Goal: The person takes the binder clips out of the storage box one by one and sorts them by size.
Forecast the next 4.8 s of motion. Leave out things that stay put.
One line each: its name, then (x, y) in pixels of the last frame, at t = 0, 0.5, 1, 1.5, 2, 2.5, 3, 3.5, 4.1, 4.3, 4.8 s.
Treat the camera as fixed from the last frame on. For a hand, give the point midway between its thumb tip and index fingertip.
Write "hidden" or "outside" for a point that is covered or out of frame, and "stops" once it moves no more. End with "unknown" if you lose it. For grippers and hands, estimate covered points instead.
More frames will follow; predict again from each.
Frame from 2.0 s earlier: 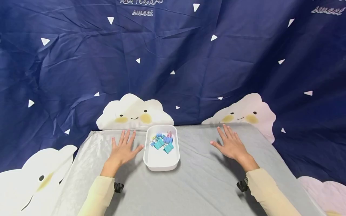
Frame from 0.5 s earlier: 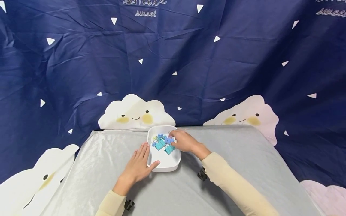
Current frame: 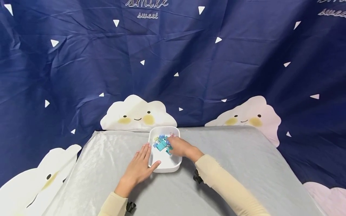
large teal binder clip: (169, 151) (170, 156) (168, 154) (168, 149) (169, 145) (171, 141) (176, 138) (182, 135) (191, 132) (195, 130) (198, 131)
right hand: (172, 145) (173, 153) (174, 150) (172, 148) (173, 143) (176, 138) (182, 134) (189, 132) (199, 130) (202, 129) (206, 129)

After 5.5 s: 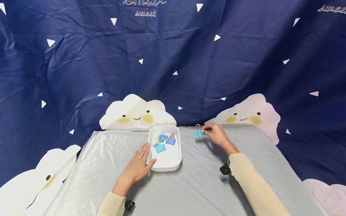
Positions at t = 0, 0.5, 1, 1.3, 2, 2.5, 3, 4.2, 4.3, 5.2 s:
right hand: (207, 130) (205, 132) (204, 134) (204, 135) (204, 134) (203, 131) (191, 129) (161, 137) (162, 140) (164, 145)

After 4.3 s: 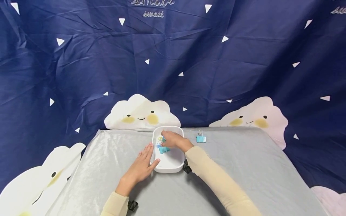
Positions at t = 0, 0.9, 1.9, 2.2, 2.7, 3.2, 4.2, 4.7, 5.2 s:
large teal binder clip: (164, 149) (163, 148) (164, 143) (164, 141) (165, 141) (166, 139) (174, 137) (179, 135) (184, 134)
right hand: (166, 140) (168, 146) (168, 139) (169, 137) (170, 136) (172, 136) (181, 133) (185, 133) (190, 131)

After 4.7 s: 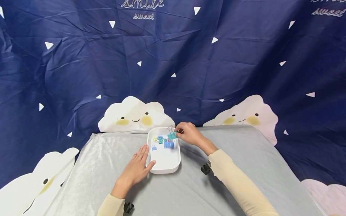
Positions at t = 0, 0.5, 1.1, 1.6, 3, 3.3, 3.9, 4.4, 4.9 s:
large teal binder clip: (172, 136) (177, 134) (183, 132) (189, 131) (205, 131) (207, 131) (210, 132) (209, 135) (210, 137)
right hand: (179, 133) (184, 131) (190, 129) (196, 128) (213, 128) (215, 129) (218, 130) (217, 132) (217, 134)

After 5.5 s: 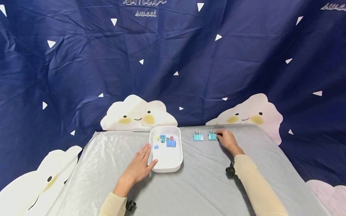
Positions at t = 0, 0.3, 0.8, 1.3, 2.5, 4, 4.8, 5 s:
large blue binder clip: (171, 143) (171, 143) (171, 143) (171, 143) (171, 143) (169, 146) (164, 142) (166, 142)
right hand: (220, 134) (220, 134) (221, 134) (222, 132) (183, 127) (173, 144) (169, 141) (168, 140)

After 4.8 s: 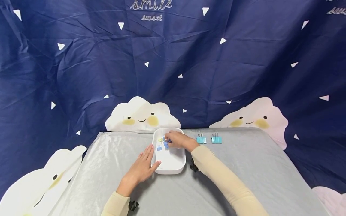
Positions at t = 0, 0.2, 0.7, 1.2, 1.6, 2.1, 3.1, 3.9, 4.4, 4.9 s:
large blue binder clip: (168, 144) (169, 144) (169, 141) (170, 141) (172, 140) (178, 137) (196, 132) (207, 131) (214, 133) (221, 134)
right hand: (172, 143) (172, 142) (173, 139) (175, 137) (178, 136) (184, 134) (203, 129) (214, 129) (223, 131) (230, 131)

